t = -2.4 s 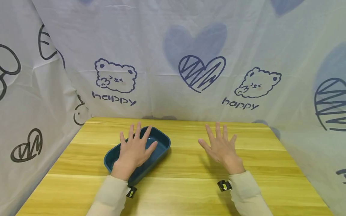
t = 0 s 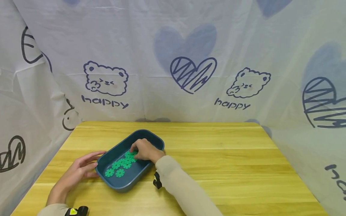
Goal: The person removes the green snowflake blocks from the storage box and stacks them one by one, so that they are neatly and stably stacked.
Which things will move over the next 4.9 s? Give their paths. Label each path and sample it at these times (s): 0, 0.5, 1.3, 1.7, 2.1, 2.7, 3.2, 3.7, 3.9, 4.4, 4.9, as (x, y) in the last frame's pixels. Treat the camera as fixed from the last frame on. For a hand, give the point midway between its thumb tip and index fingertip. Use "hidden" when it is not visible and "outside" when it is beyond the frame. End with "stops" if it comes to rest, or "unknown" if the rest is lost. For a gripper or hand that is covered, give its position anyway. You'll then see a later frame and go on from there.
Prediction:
green snowflake block: (132, 154) (132, 154) (132, 155) (132, 156) (134, 155) (149, 147) (170, 145) (184, 150) (187, 151) (192, 154) (192, 156)
right hand: (133, 153) (133, 153) (132, 154) (132, 155) (133, 153) (148, 146) (169, 144) (181, 149) (185, 151) (189, 153) (189, 155)

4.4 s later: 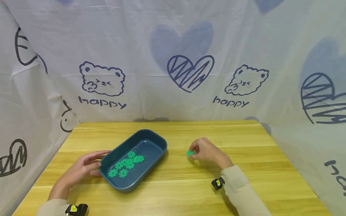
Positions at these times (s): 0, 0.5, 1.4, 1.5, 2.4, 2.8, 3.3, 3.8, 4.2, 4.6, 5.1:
green snowflake block: (190, 153) (191, 155) (195, 160) (199, 160) stops
green snowflake block: (140, 159) (140, 159) (140, 159) (140, 159) (140, 159) (140, 159) (140, 159) (140, 159) (139, 159) (142, 154) (154, 150)
right hand: (188, 152) (188, 154) (192, 159) (193, 159) (183, 151) (162, 146) (143, 150) (141, 156) (139, 158) (140, 153) (152, 149)

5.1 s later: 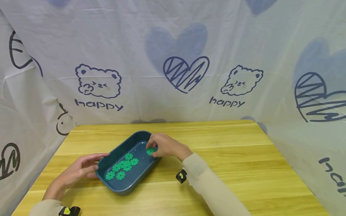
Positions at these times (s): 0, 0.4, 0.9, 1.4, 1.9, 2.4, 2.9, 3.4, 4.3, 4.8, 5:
green snowflake block: (151, 151) (165, 150) (180, 152) (189, 156) (193, 157) (196, 160) stops
right hand: (149, 150) (162, 150) (177, 151) (185, 154) (189, 156) (192, 158) stops

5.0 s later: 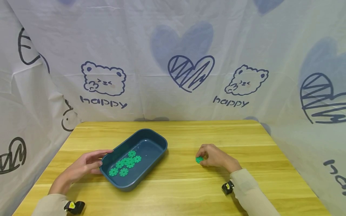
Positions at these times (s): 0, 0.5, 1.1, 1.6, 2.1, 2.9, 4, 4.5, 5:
right hand: (196, 158) (189, 151) (187, 150) (194, 157) (195, 158) (194, 158) (148, 151) (137, 156) (133, 158)

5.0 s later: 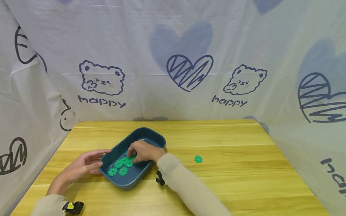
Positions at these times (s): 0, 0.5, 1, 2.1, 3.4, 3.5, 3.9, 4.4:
green snowflake block: (131, 158) (130, 160) (132, 158) (145, 153) (187, 154) (190, 154) (196, 157) (198, 158)
right hand: (131, 157) (129, 159) (131, 158) (145, 152) (184, 153) (187, 153) (192, 155) (194, 155)

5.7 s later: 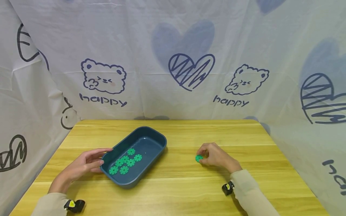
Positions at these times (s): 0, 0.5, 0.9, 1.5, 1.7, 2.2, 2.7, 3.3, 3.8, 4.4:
right hand: (195, 157) (195, 157) (196, 157) (188, 152) (177, 150) (151, 149) (141, 152) (136, 156) (137, 156) (140, 156)

